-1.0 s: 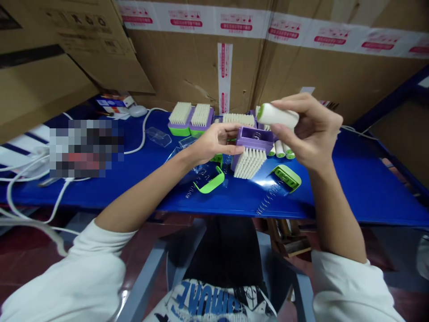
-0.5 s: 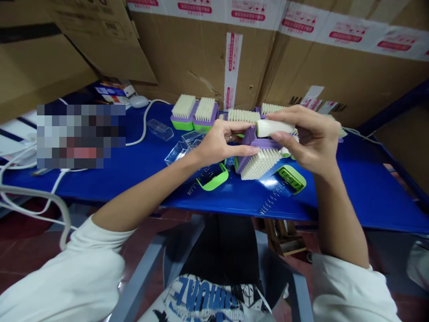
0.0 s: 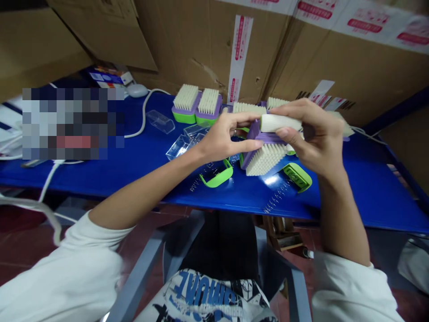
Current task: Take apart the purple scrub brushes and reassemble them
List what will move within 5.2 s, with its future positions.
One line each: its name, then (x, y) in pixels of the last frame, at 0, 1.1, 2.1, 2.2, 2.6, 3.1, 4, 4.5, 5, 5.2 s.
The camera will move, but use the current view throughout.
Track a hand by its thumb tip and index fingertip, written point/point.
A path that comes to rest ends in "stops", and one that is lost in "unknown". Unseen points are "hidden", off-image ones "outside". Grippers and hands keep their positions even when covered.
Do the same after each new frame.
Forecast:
purple scrub brush: (264, 150) (255, 156) (260, 144) (260, 144) (260, 144) (263, 147) (260, 143) (265, 83) (245, 92) (247, 94)
white roller with green ends: (280, 124) (262, 125) (273, 117) (274, 116) (273, 117) (273, 109) (271, 114) (242, 58) hidden hidden
clear plastic cover: (160, 121) (160, 121) (164, 122) (162, 121) (145, 89) (283, 87) (275, 112) (242, 52) hidden hidden
left hand: (268, 148)/(271, 121) (282, 134)/(281, 122) (171, 121)/(166, 108) (172, 131)/(165, 111) (178, 106)/(157, 68) (297, 118)/(280, 79) (264, 133)/(261, 105) (229, 76)/(218, 62) unknown
right hand: (273, 133)/(267, 115) (256, 145)/(275, 123) (268, 140)/(276, 112) (268, 140)/(277, 106) (268, 138)/(276, 108) (272, 135)/(291, 77) (276, 141)/(269, 100) (255, 116)/(275, 53) (244, 103)/(245, 80) (243, 97)/(247, 87)

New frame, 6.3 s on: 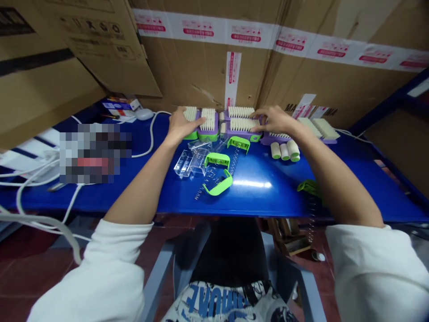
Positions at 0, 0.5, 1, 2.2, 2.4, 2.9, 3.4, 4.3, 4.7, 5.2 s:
green clip with spring: (309, 188) (309, 188) (282, 174) (268, 166) (268, 166) (268, 166) (267, 163) (288, 125) (291, 126) (282, 131)
purple scrub brush: (276, 137) (276, 137) (276, 137) (280, 132) (289, 123) (243, 116) (228, 103) (208, 102) stops
left hand: (203, 123)/(187, 110) (202, 121)/(187, 110) (203, 121)/(189, 109) (202, 121)/(188, 109) (202, 119)/(188, 108) (254, 123)/(245, 108) (239, 117)/(224, 98) (204, 88)/(213, 97) (206, 90)/(205, 95) (209, 93)/(207, 97)
right hand: (247, 131)/(247, 118) (264, 91)/(269, 100) (280, 191)/(273, 168) (280, 135)/(281, 122) (290, 121)/(295, 111) (260, 122)/(260, 97) (270, 178)/(255, 139) (282, 134)/(276, 113) (286, 132)/(281, 113) (276, 139)/(271, 119)

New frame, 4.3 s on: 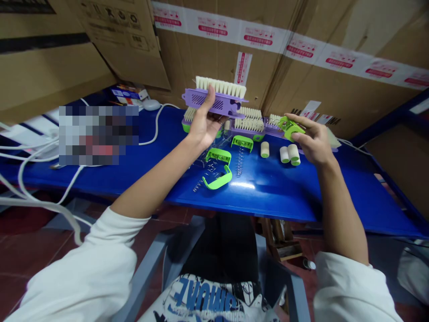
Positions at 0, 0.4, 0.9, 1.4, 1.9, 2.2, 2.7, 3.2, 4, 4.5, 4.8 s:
green clip with spring: (291, 129) (294, 129) (285, 134) (281, 133) (271, 142) (275, 145) (264, 147) (221, 124) (206, 127) (219, 149) hidden
purple scrub brush: (216, 98) (213, 96) (215, 97) (221, 101) (244, 120) (250, 123) (251, 123) (214, 93) (211, 100) (240, 123) (272, 157)
white roller with green ends: (265, 149) (265, 149) (265, 149) (265, 149) (265, 149) (265, 149) (265, 149) (265, 149) (266, 153) (283, 126) (315, 113)
left hand: (214, 83)/(221, 94) (215, 86)/(213, 90) (218, 88)/(215, 92) (223, 89)/(221, 97) (251, 111)/(241, 101) (259, 118)/(237, 97) (257, 125)/(236, 99) (206, 79)/(220, 76) (196, 76)/(214, 78) (242, 126)/(248, 112) (262, 176)/(272, 147)
right hand: (285, 135)/(281, 115) (289, 134)/(286, 115) (278, 140)/(275, 121) (274, 139)/(270, 122) (257, 145)/(256, 121) (254, 146)/(261, 120) (251, 156)/(282, 104) (243, 156)/(250, 120) (250, 150)/(245, 144) (278, 132)/(281, 112) (305, 129)/(326, 90)

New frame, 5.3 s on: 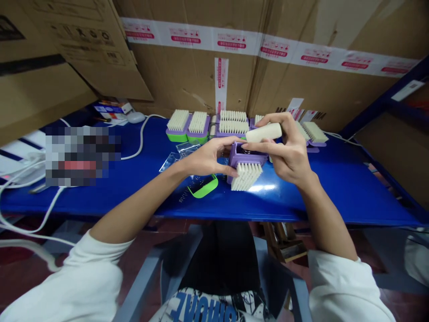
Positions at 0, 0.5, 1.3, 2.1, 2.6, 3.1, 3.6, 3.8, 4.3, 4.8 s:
purple scrub brush: (246, 165) (248, 168) (249, 166) (247, 167) (247, 169) (245, 168) (247, 168) (247, 168) (236, 166) (235, 168)
white roller with green ends: (263, 133) (267, 130) (261, 137) (256, 144) (256, 144) (255, 143) (254, 145) (252, 146) (239, 143) (239, 146)
left hand: (241, 181)/(251, 150) (246, 169)/(247, 154) (247, 163)/(242, 145) (248, 162)/(246, 142) (249, 164)/(240, 146) (246, 164)/(237, 147) (246, 164)/(237, 145) (248, 166)/(242, 137) (241, 148)/(246, 137) (248, 143)/(246, 140)
right hand: (264, 145)/(241, 144) (265, 143)/(247, 137) (259, 146)/(254, 135) (256, 150)/(251, 143) (257, 148)/(252, 139) (256, 151)/(252, 144) (253, 154)/(257, 153) (252, 155)/(255, 150) (244, 173)/(255, 144) (242, 161)/(249, 148)

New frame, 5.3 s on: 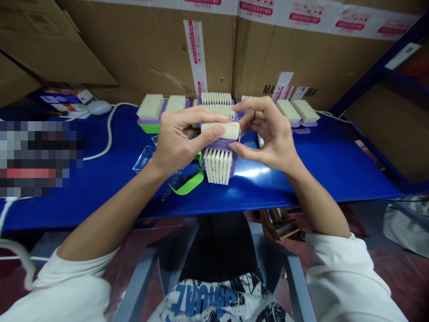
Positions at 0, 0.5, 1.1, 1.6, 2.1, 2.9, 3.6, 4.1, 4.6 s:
green clip with spring: hidden hidden hidden hidden hidden hidden (230, 152) (229, 120) (220, 95)
purple scrub brush: (219, 158) (216, 158) (222, 153) (223, 152) (222, 152) (221, 149) (209, 140) (200, 94) (189, 85)
white roller with green ends: (221, 131) (216, 127) (225, 126) (226, 124) (224, 123) (222, 122) (200, 109) (167, 82) hidden
clear plastic cover: (165, 141) (165, 141) (165, 141) (168, 140) (158, 81) (222, 119) (200, 106) (164, 81) hidden
purple scrub brush: (250, 101) (250, 101) (250, 101) (250, 101) (250, 101) (250, 101) (254, 108) (272, 94) (242, 162)
left hand: (231, 127)/(229, 125) (228, 128)/(220, 117) (170, 131)/(168, 115) (166, 135)/(160, 133) (163, 102)/(167, 101) (217, 142)/(232, 99) (201, 126)/(206, 96) (171, 94)/(168, 82) (159, 88)/(161, 87)
right hand: (221, 151)/(226, 109) (223, 146)/(216, 118) (233, 142)/(221, 121) (234, 143)/(223, 111) (231, 141)/(228, 89) (230, 142)/(221, 111) (253, 118)/(253, 86) (268, 113)/(272, 69) (233, 163)/(225, 106)

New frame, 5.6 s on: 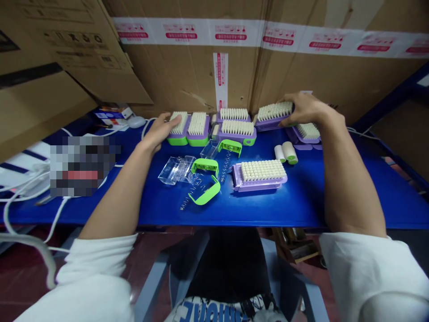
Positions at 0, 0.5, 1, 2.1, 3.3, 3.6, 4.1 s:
purple scrub brush: (275, 115) (265, 120) (258, 124) (266, 126) stops
purple scrub brush: (260, 175) (260, 175) (260, 175) (260, 175) (242, 145) (217, 107) (198, 98)
green clip with spring: (229, 147) (229, 147) (229, 147) (229, 147) (229, 147) (229, 147) (246, 155)
purple and green scrub brush: (178, 128) (167, 128) (172, 128) (176, 128) (161, 134) (161, 134) hidden
left hand: (182, 116)/(176, 116) (177, 123)/(166, 114) (188, 121)/(176, 117) (194, 127)/(168, 103) (208, 127)/(234, 122) (195, 100)/(206, 103) (168, 97)/(194, 103)
right hand: (279, 124)/(277, 106) (266, 132)/(268, 112) (246, 141)/(245, 125) (250, 154)/(243, 139) (235, 156)/(244, 116) (256, 135)/(248, 123) (261, 164)/(259, 162)

